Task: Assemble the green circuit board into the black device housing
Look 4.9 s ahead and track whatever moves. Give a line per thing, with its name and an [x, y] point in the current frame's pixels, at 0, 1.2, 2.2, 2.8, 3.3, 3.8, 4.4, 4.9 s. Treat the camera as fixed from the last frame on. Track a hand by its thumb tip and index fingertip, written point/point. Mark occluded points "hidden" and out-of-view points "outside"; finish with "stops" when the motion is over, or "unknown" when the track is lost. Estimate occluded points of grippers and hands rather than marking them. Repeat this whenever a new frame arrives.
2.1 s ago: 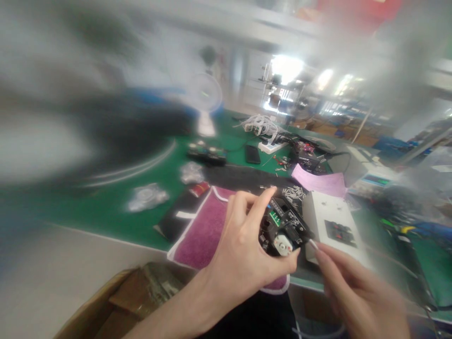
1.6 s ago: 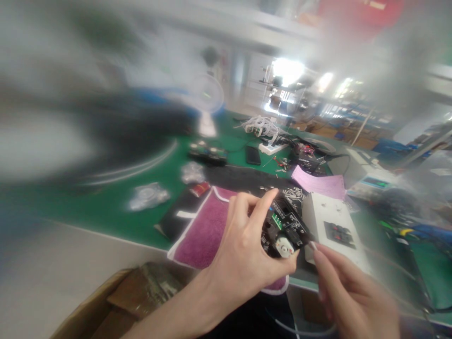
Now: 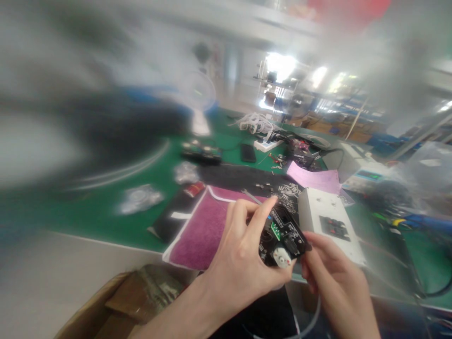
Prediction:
black device housing with green circuit board: [282, 235] [283, 236] [250, 237] [246, 235] [246, 237] [255, 233] [258, 231] [243, 236]
short white cable: [311, 323] [302, 306] [282, 321] [277, 306] [275, 301] [267, 298] [267, 295] [256, 280]
left hand: [279, 251]/[275, 197] [284, 251]/[275, 197] [256, 253]/[245, 214] [259, 258]/[245, 212] [233, 234]/[238, 230] [240, 222]/[243, 220] [244, 214]/[248, 218] [250, 261]/[239, 218]
right hand: [303, 244]/[298, 238] [302, 244]/[300, 242] [270, 256]/[269, 243] [265, 247]/[264, 244] [266, 251]/[264, 247] [271, 238]/[273, 234] [274, 241]/[275, 238] [264, 259]/[262, 248]

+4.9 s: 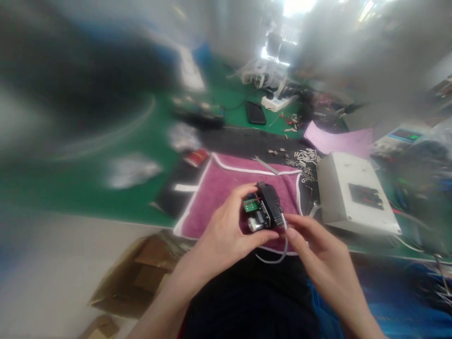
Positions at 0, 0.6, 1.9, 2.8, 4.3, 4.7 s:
black device housing with green circuit board: [263, 208] [266, 208] [258, 193] [254, 196] [266, 222] [265, 222]
short white cable: [284, 254] [292, 254] [281, 235] [281, 238] [290, 252] [288, 255]
long flat metal wrench: [266, 166] [266, 166] [266, 166] [263, 162] [327, 242] [320, 223]
small silver open-end wrench: [314, 209] [314, 209] [291, 139] [293, 150] stops
left hand: [272, 234]/[257, 189] [271, 232]/[262, 195] [266, 210]/[254, 181] [263, 212]/[252, 174] [268, 245]/[266, 195] [269, 250]/[265, 195]
right hand: [289, 232]/[284, 220] [309, 247]/[305, 227] [297, 146]/[293, 146] [270, 166]/[273, 162] [323, 246]/[318, 233] [331, 219]/[322, 217]

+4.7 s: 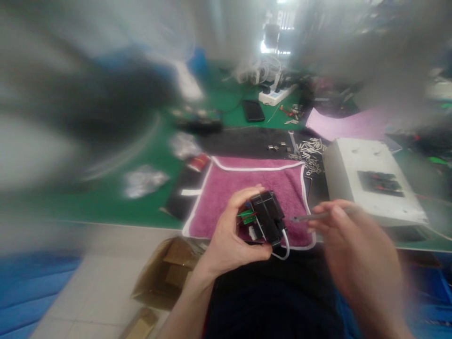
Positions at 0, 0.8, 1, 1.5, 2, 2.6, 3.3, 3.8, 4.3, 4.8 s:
long flat metal wrench: [318, 217] [315, 234] [318, 240] [312, 254] [322, 246] [325, 231] [318, 247] [322, 237] [309, 217] [318, 236]
right hand: [330, 211]/[321, 209] [321, 237]/[319, 226] [310, 237]/[310, 227] [303, 253]/[302, 245] [312, 246]/[312, 237] [320, 228]/[319, 218] [307, 250]/[308, 238] [318, 234]/[318, 223] [319, 214]/[310, 210] [307, 233]/[303, 223]

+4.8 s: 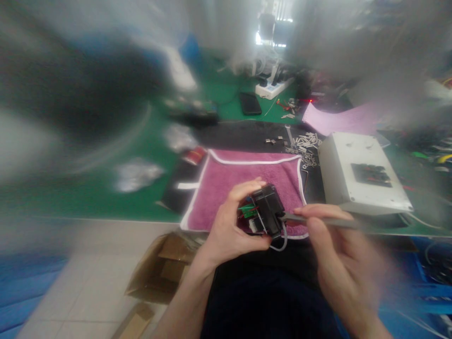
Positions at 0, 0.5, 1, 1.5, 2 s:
long flat metal wrench: [320, 221] [321, 229] [311, 210] [314, 210] [313, 240]
right hand: [306, 222]/[301, 212] [307, 231]/[304, 218] [313, 208]/[302, 204] [316, 211]/[307, 203] [297, 241]/[294, 224]

